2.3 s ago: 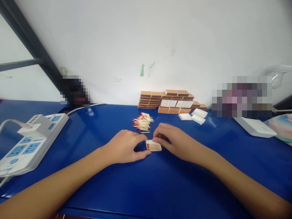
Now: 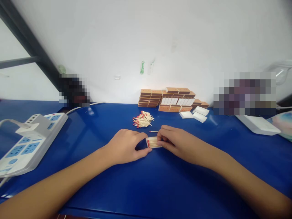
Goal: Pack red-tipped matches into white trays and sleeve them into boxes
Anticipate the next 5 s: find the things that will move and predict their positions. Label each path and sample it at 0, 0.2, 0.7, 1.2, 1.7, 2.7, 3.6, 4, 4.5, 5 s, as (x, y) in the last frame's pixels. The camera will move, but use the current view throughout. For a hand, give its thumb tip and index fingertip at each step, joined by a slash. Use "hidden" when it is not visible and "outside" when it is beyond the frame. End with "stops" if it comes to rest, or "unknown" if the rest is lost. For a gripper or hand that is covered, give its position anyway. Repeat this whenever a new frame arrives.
left hand: (149, 149)/(146, 141) (150, 151)/(147, 143) (148, 145)/(144, 139) (148, 146)/(143, 140) (146, 145)/(142, 139) (148, 147)/(145, 140) (149, 149)/(145, 141) (150, 151)/(147, 143) (149, 149)/(145, 142) (146, 147)/(140, 142)
right hand: (160, 141)/(162, 145) (159, 137)/(161, 140) (159, 130)/(161, 133) (152, 128)/(152, 129) (144, 123)/(146, 124) (158, 139)/(158, 140) (157, 141)/(163, 145) (161, 131)/(161, 131) (155, 138)/(158, 141) (152, 130)/(154, 133)

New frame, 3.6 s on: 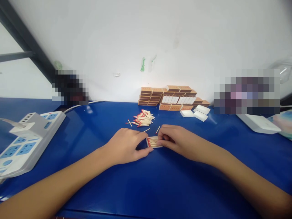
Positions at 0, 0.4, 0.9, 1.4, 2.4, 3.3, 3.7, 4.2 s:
white matchbox tray: (154, 142) (156, 145) (154, 143) (150, 139) (155, 148) (156, 142) (157, 143) (153, 135)
left hand: (151, 149)/(146, 140) (152, 151)/(148, 142) (150, 149)/(146, 141) (147, 146)/(141, 141) (150, 155)/(145, 147) (151, 148)/(149, 140) (152, 149)/(149, 142) (149, 144)/(146, 136)
right hand: (158, 141)/(164, 144) (162, 130)/(162, 130) (156, 137)/(159, 140) (153, 129)/(155, 132) unknown

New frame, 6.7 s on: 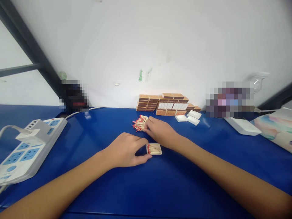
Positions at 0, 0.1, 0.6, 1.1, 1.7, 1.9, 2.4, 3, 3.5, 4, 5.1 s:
left hand: (150, 156)/(145, 149) (149, 154)/(145, 147) (148, 150)/(146, 143) (149, 151)/(145, 144) (149, 152)/(146, 144) (149, 152)/(146, 145) (151, 154)/(146, 146) (150, 153)/(145, 147) (150, 153)/(145, 147) (150, 153)/(146, 146) (152, 153)/(150, 146)
right hand: (145, 128)/(148, 131) (147, 128)/(149, 130) (155, 141)/(158, 144) (156, 144)/(159, 146) (158, 142)/(158, 144) (157, 142)/(159, 146) (158, 144)/(160, 146) (157, 144)/(159, 147) (156, 145)/(160, 148) (158, 144)/(159, 147) (198, 106)/(200, 109)

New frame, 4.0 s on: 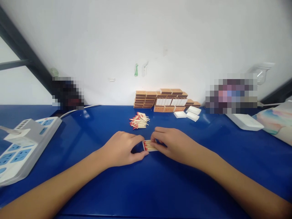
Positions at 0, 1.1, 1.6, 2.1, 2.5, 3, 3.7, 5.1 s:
white matchbox tray: (151, 145) (153, 144) (147, 131) (146, 127) (147, 130) hidden hidden hidden
brown matchbox sleeve: (190, 101) (190, 101) (200, 92) (160, 122) (157, 125) (151, 128) (152, 89) (151, 90)
left hand: (146, 152)/(142, 144) (148, 151)/(146, 144) (143, 138)/(140, 130) (144, 136)/(141, 127) (145, 138)/(141, 128) (149, 137)/(146, 125) (149, 93)/(147, 90) (149, 156)/(145, 144)
right hand: (154, 142)/(156, 145) (197, 101)/(199, 104) (201, 91)/(203, 99) (163, 118)/(167, 128) (162, 120)/(160, 121) (158, 133)/(152, 119) (176, 115)/(177, 119) (154, 121)/(154, 122)

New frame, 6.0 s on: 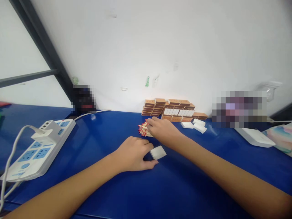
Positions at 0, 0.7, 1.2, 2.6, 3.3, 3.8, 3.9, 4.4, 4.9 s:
white matchbox tray: (158, 153) (159, 149) (161, 150) (164, 158) (160, 149) (160, 150) (160, 150) (162, 148) (160, 148)
small bunch of red-tipped matches: hidden hidden hidden (150, 123) (160, 144) (159, 150) (159, 150) (162, 149) hidden
left hand: (156, 161)/(148, 154) (155, 156)/(154, 148) (156, 156)/(156, 150) (158, 165)/(158, 158) (155, 155)/(153, 150) (155, 157)/(155, 151) (155, 157)/(155, 151) (156, 154)/(156, 148) (155, 154)/(154, 148)
right hand: (153, 128)/(152, 131) (165, 149)/(163, 151) (166, 148)/(165, 153) (153, 127)/(158, 131) (163, 145)/(165, 148) (163, 150)/(163, 153) (163, 149)/(164, 152) (172, 131)/(176, 135) (163, 148)/(164, 151)

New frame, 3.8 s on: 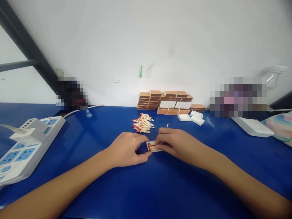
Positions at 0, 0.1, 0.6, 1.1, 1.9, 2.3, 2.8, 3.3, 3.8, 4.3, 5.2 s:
white matchbox tray: (154, 146) (155, 146) (156, 143) (154, 144) (165, 170) (165, 169) (161, 161) (154, 147) (153, 144) (152, 143) (153, 145)
small bunch of red-tipped matches: hidden hidden hidden hidden hidden (144, 135) (150, 136) (155, 136) (155, 136) (163, 132) (153, 144)
left hand: (149, 153)/(149, 147) (149, 153)/(149, 147) (150, 151)/(150, 144) (149, 150)/(148, 144) (156, 177)/(155, 168) (157, 175)/(154, 167) (154, 167)/(152, 160) (149, 153)/(148, 146) stops
right hand: (158, 145)/(158, 148) (158, 145)/(159, 148) (167, 125)/(172, 129) (157, 143)/(158, 147) (148, 138)/(145, 135) (146, 136)/(145, 135) (151, 136)/(154, 135) (157, 136)/(161, 137) (157, 136)/(160, 137) (168, 132)/(168, 134) (160, 142)/(159, 146)

